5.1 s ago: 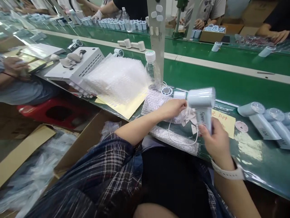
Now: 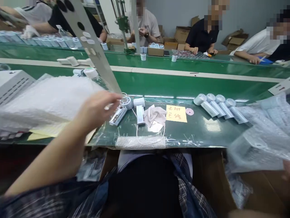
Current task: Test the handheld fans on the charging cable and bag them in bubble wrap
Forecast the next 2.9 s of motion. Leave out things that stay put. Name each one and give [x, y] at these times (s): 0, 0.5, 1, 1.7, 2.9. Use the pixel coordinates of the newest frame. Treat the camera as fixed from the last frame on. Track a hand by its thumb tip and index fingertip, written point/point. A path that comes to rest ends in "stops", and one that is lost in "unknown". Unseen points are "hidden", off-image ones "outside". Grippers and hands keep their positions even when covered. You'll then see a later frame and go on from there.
light blue handheld fan: [205, 105] [205, 105] [181, 109] [147, 116] [163, 116]
bubble wrap bag: hidden [53, 100] [91, 103] [121, 109] [122, 107]

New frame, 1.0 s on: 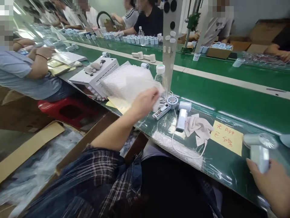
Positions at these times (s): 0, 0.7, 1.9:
light blue handheld fan: [242, 134] [192, 123] [223, 137]
bubble wrap bag: [147, 92] [165, 104] [167, 104]
left hand: [156, 96]/[156, 98] [182, 106]/[185, 103] [189, 118]/[193, 118]

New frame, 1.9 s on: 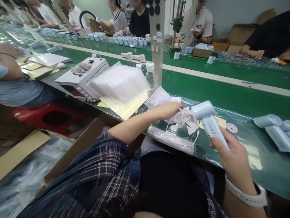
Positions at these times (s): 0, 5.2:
left hand: [181, 110]/[184, 110] [119, 105]/[122, 106]

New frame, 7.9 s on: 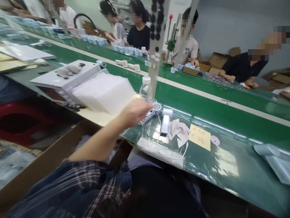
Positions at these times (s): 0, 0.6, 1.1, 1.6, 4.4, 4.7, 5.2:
light blue handheld fan: [274, 159] [241, 151] [216, 145] [171, 122] hidden hidden hidden
light blue fan with exposed circuit board: [166, 122] [166, 122] hidden hidden [168, 117] [176, 113] [185, 124]
light blue fan with exposed circuit board: [158, 84] [158, 84] [158, 84] [158, 84] [160, 87] [170, 93] [191, 124]
bubble wrap bag: [109, 90] [116, 94] [167, 104] [163, 103] hidden hidden hidden
left hand: [149, 111]/[153, 110] [113, 100]/[111, 105] [172, 124]/[173, 122] [169, 119]/[172, 117] [175, 130]/[173, 126] [173, 124]/[179, 116] [187, 123]/[187, 127]

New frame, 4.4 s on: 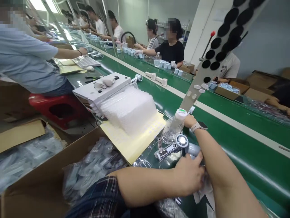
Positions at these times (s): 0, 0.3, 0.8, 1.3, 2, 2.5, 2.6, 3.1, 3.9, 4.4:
light blue fan with exposed circuit board: [195, 153] [208, 154] [228, 189] [213, 162] [207, 157] [208, 161] [201, 154] [205, 166] [221, 183] [224, 190]
light blue fan with exposed circuit board: [191, 111] [207, 127] outside outside [261, 217] [263, 204] [269, 213] outside [258, 208] [230, 215]
left hand: [205, 181]/[199, 169] [203, 171]/[212, 159] [237, 195]/[230, 192] [216, 156]/[221, 170] [204, 143]/[211, 166] [200, 145]/[210, 166] [196, 142]/[209, 162] [197, 162]/[207, 174] [219, 173]/[218, 189] [239, 199]/[226, 209]
right hand: [178, 118]/[181, 116] [206, 132]/[204, 129] outside/[234, 207] [213, 214]/[214, 214] [201, 200]/[200, 210] [206, 200]/[202, 209] [206, 201]/[201, 207] [213, 201]/[209, 212] [222, 200]/[225, 199] [223, 200]/[226, 209]

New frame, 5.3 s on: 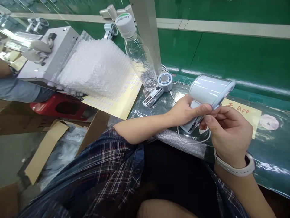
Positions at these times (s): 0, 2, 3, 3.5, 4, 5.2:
light blue fan with exposed circuit board: [205, 101] hidden [209, 87] [208, 90] [200, 85] hidden
light blue fan with exposed circuit board: hidden [281, 103] [247, 105] [249, 101] [248, 105] [255, 105]
right hand: [203, 115]/[209, 114] [216, 119]/[224, 101] [228, 118]/[226, 110] [227, 115]/[228, 108] [232, 115]/[231, 110] [263, 106]/[235, 104]

